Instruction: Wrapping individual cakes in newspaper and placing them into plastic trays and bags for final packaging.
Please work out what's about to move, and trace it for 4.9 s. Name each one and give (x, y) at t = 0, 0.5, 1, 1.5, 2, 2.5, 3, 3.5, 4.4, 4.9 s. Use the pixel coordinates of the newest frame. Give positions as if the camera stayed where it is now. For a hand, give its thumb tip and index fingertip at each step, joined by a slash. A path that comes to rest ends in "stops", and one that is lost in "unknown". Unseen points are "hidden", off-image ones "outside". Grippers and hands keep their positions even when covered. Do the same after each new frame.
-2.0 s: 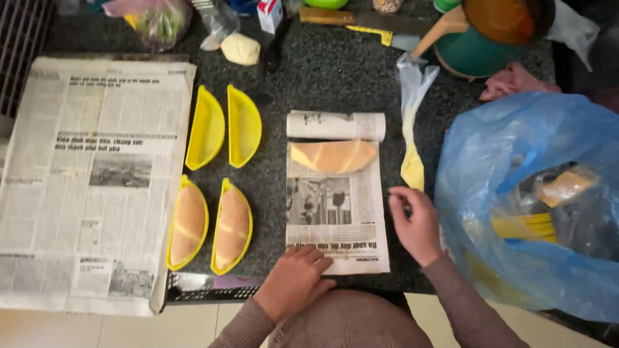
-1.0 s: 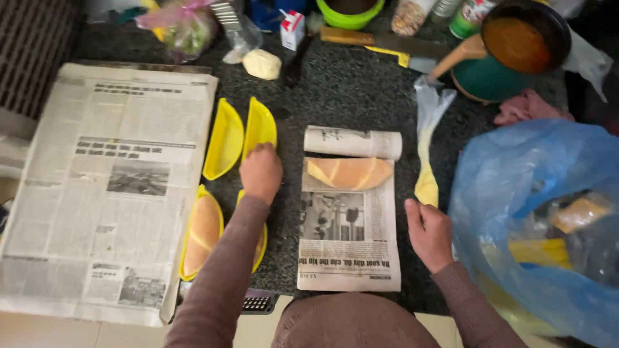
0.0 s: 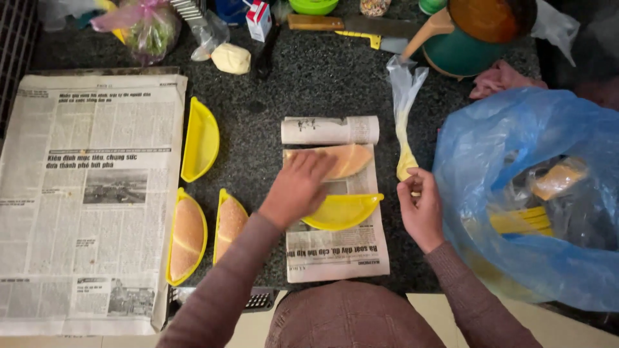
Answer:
striped crescent sponge cake: (331, 161) (330, 165) (331, 161) (352, 203) (344, 208) (331, 209) stops
left hand: (326, 190)/(335, 159) (334, 186)/(345, 151) (333, 180)/(353, 133) (343, 220)/(368, 171) (327, 239)/(326, 177) (319, 227)/(313, 178) (311, 225)/(293, 191) (309, 222)/(298, 187) (363, 229)/(373, 194) (361, 226)/(367, 194)
right hand: (405, 183)/(412, 172) (406, 183)/(409, 174) (406, 190)/(405, 182) (416, 185)/(414, 176) (356, 222)/(361, 175) (344, 230)/(344, 194) (343, 236)/(346, 192) (346, 228)/(345, 197) (371, 197)/(370, 200) (374, 199)/(372, 202)

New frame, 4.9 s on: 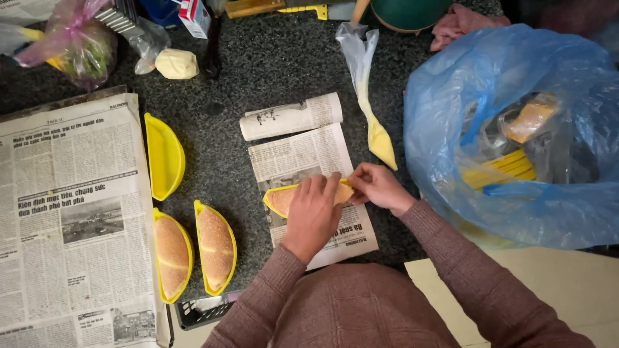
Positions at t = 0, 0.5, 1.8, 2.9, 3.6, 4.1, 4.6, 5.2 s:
yellow banana-shaped plastic tray: (308, 199) (305, 202) (302, 208) (305, 206) (309, 207) (257, 151) (203, 146) (204, 152)
striped crescent sponge cake: (309, 198) (305, 200) (306, 206) (309, 203) (312, 205) (258, 150) (205, 145) (203, 152)
left hand: (339, 210)/(337, 177) (336, 196)/(333, 189) (267, 218)/(260, 196) (307, 235)/(298, 186) (304, 234)/(300, 185) (266, 180)/(234, 136) (213, 152)/(174, 137) (194, 148)/(213, 119)
right hand: (349, 179)/(348, 182) (348, 180)/(347, 182) (329, 212)/(324, 178) (326, 216)/(319, 183) (339, 180)/(333, 162) (370, 154)/(360, 155) (355, 161)/(345, 161) (336, 140)/(322, 141)

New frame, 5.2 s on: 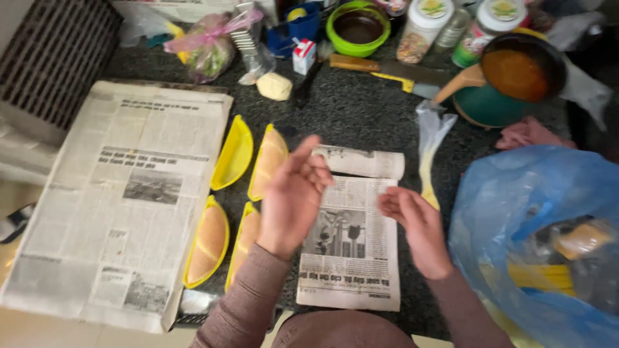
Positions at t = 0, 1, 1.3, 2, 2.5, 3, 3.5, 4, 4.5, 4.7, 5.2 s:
small newspaper wrapping sheet: (358, 162) (358, 162) (358, 160) (354, 188) (355, 196) (353, 199) (355, 209) (354, 218) (358, 205) (360, 180) (362, 219)
left hand: (293, 156)/(315, 139) (371, 99)/(361, 70) (357, 177)/(376, 143) (352, 192)/(376, 175) (358, 199)/(376, 183) (354, 211)/(374, 185) (359, 225)/(370, 210) (360, 184)/(355, 173) (362, 186)/(357, 187) (367, 156)/(361, 158) (371, 245)/(363, 248)
right hand: (403, 192)/(387, 189) (403, 176)/(406, 165) (372, 222)/(372, 218) (370, 233)/(372, 224) (369, 242)/(372, 233) (370, 242)/(372, 232) (367, 234)/(365, 217) (355, 252)/(359, 243) (355, 237)/(359, 222) (352, 209)/(361, 189) (404, 253)/(412, 226)

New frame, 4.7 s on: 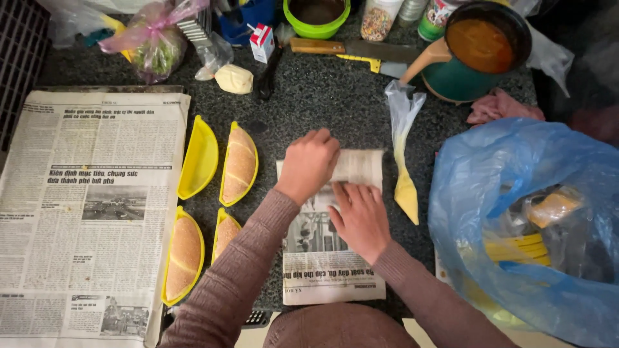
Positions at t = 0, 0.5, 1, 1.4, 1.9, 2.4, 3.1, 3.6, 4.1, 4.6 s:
yellow banana-shaped plastic tray: (198, 159) (198, 159) (198, 159) (198, 159) (198, 159) (198, 159) (198, 159) (201, 153) (330, 221) (329, 236)
small newspaper wrapping sheet: (334, 174) (339, 217) (333, 236) stops
left hand: (337, 151)/(332, 153) (347, 247)/(340, 251) (334, 302)/(334, 294) (184, 195)/(216, 185) (230, 162)/(271, 144) (332, 163)/(330, 130) (215, 110)/(252, 89) (211, 187)/(211, 167) (311, 245)/(315, 244) (324, 258)/(334, 236)
right hand: (328, 207)/(335, 185) (385, 244)/(389, 216) (367, 247)/(366, 237) (367, 222)/(362, 215) (352, 171)/(340, 153) (328, 100)/(302, 83) (328, 104)/(333, 85) (397, 161)/(394, 148) (411, 191)/(405, 184) (404, 198)/(397, 191)

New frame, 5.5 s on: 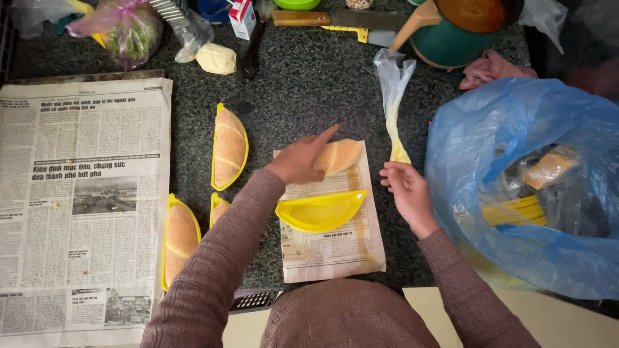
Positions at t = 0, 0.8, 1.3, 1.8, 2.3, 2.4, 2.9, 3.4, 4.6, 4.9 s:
striped crescent sponge cake: (324, 159) (331, 209) (322, 211) (316, 212) stops
left hand: (322, 177)/(336, 126) (325, 228)/(341, 182) (306, 240)/(291, 183) (301, 232)/(287, 188) (278, 227)/(279, 212) (278, 227)/(273, 207) (289, 225)/(276, 198) (288, 224)/(276, 206) (288, 236)/(283, 190) (348, 233)/(354, 196)
right hand: (392, 168)/(385, 164) (399, 163)/(392, 157) (345, 230)/(343, 177) (336, 231)/(335, 194) (337, 231)/(335, 194) (335, 231)/(334, 195) (325, 230)/(322, 200) (330, 233)/(330, 199) (343, 227)/(344, 181) (354, 192)/(352, 190)

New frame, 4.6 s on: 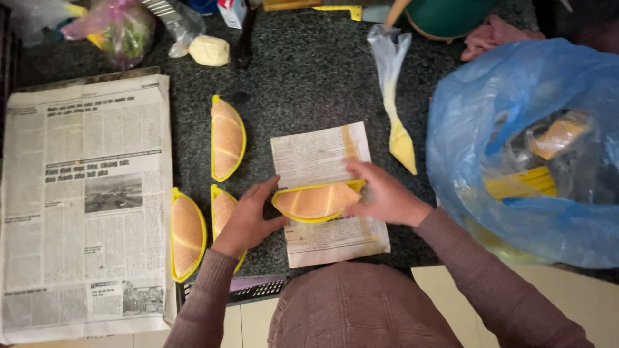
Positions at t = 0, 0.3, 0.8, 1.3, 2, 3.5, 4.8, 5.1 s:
yellow banana-shaped plastic tray: (318, 202) (317, 200) (316, 203) (317, 206) (315, 211) (314, 210) (181, 138) (173, 147)
striped crescent sponge cake: (317, 202) (318, 200) (317, 202) (317, 206) (315, 211) (314, 210) (182, 138) (173, 147)
left hand: (290, 222)/(283, 176) (350, 216)/(353, 178) (349, 208)/(352, 186) (351, 202)/(349, 193) (298, 234)/(297, 197) (284, 220)/(275, 203) (202, 145)/(158, 121) (255, 204)/(249, 200)
right hand: (345, 210)/(344, 164) (356, 175)/(354, 173) (356, 179)/(355, 182) (356, 180)/(354, 179) (338, 218)/(332, 194) (349, 201)/(342, 190) (381, 173)/(383, 166) (380, 198)/(389, 182)

